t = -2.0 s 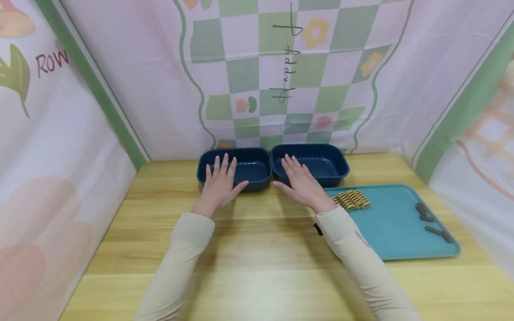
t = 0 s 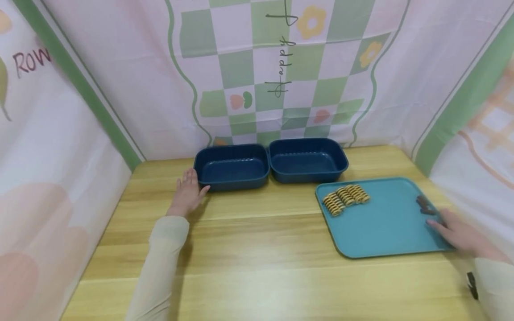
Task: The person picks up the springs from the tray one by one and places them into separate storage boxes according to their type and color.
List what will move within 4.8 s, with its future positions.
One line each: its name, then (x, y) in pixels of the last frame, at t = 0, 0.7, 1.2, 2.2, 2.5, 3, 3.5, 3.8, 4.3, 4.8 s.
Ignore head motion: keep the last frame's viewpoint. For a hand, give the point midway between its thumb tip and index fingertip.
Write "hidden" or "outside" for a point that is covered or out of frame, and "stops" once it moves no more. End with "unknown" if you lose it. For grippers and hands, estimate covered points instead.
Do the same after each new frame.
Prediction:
teal plastic tray: (384, 217) (372, 216) (355, 218) (315, 220) (306, 220) (294, 221) (282, 222) (275, 223) stops
yellow coil spring: (361, 193) (350, 193) (335, 194) (297, 197) (289, 197) (279, 198) (268, 198) (261, 200) stops
yellow coil spring: (354, 194) (343, 194) (327, 195) (290, 197) (282, 196) (272, 198) (261, 199) (254, 200) (249, 201) (249, 201)
yellow coil spring: (345, 197) (334, 196) (318, 197) (280, 199) (272, 199) (262, 200) (251, 201) (244, 203) (239, 203) (239, 203)
yellow coil spring: (337, 202) (325, 201) (309, 203) (270, 204) (262, 204) (251, 206) (240, 207) (233, 209) stops
right hand: (441, 219) (430, 216) (414, 220) (376, 230) (368, 232) (356, 234) (344, 235) (337, 235) (335, 233) (302, 203)

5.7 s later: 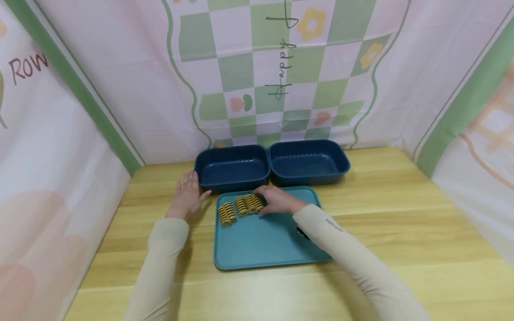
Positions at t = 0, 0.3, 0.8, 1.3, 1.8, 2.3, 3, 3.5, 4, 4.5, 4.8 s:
yellow coil spring: (259, 202) (258, 202) (262, 203) (264, 193) (269, 181) (277, 165) (283, 165) (281, 168) stops
right hand: (265, 203) (264, 204) (268, 204) (273, 193) (280, 179) (288, 164) (292, 166) (291, 168) (292, 167) (280, 169) (264, 196)

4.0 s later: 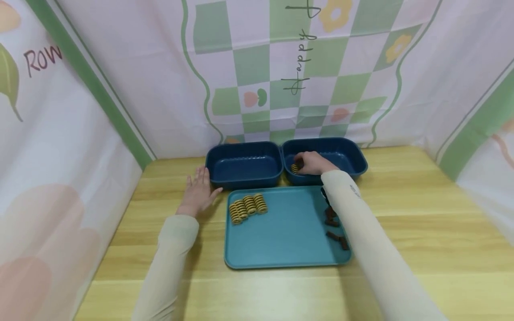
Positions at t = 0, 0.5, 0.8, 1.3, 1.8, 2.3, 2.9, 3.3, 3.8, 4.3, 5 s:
yellow coil spring: (261, 204) (261, 204) (261, 204) (260, 203) (260, 203) (264, 199) (265, 194) (264, 193) (290, 164) (308, 162) (309, 166)
right hand: (305, 166) (294, 167) (276, 195) (265, 203) (265, 204) (270, 200) (272, 193) (273, 193) (297, 165) (316, 162) (314, 165)

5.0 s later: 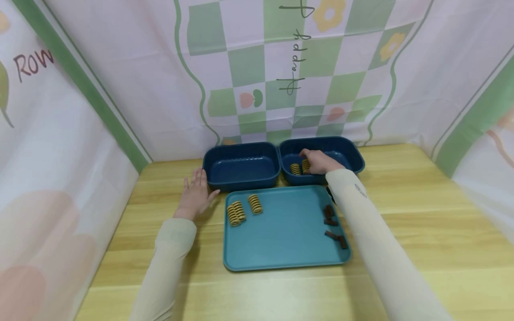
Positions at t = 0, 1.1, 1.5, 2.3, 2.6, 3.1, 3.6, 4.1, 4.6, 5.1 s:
yellow coil spring: (255, 204) (255, 204) (255, 204) (250, 203) (250, 202) (252, 203) (254, 203) (254, 199) (261, 184) (277, 172)
right hand: (312, 164) (311, 166) (290, 166) (258, 204) (257, 204) (260, 205) (260, 205) (261, 201) (270, 186) (286, 172)

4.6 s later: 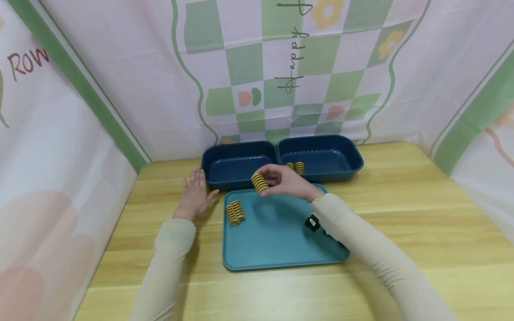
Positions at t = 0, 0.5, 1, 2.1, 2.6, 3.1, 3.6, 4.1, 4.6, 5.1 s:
yellow coil spring: (260, 183) (276, 170) (303, 157) (309, 167) stops
yellow coil spring: (239, 211) (239, 211) (239, 211) (239, 211) (239, 211) (239, 211) (239, 211) (239, 212) (243, 208) (245, 197)
right hand: (269, 185) (285, 171) (311, 159) (320, 164) (315, 161) (279, 187) (246, 213) (245, 212) (250, 209) (254, 197)

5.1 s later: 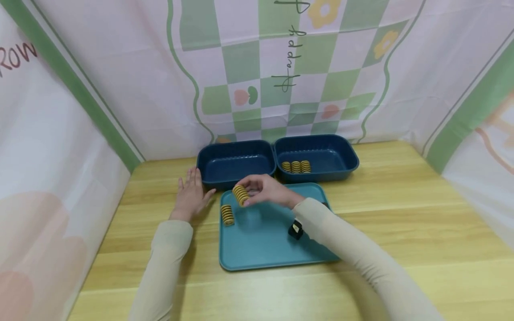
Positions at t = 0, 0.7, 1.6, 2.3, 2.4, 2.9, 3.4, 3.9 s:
yellow coil spring: (241, 195) (251, 185) (280, 166) (307, 154) (309, 153) (314, 156) (319, 161) (319, 164)
right hand: (251, 196) (261, 184) (290, 165) (316, 153) (318, 152) (322, 156) (327, 160) (330, 163)

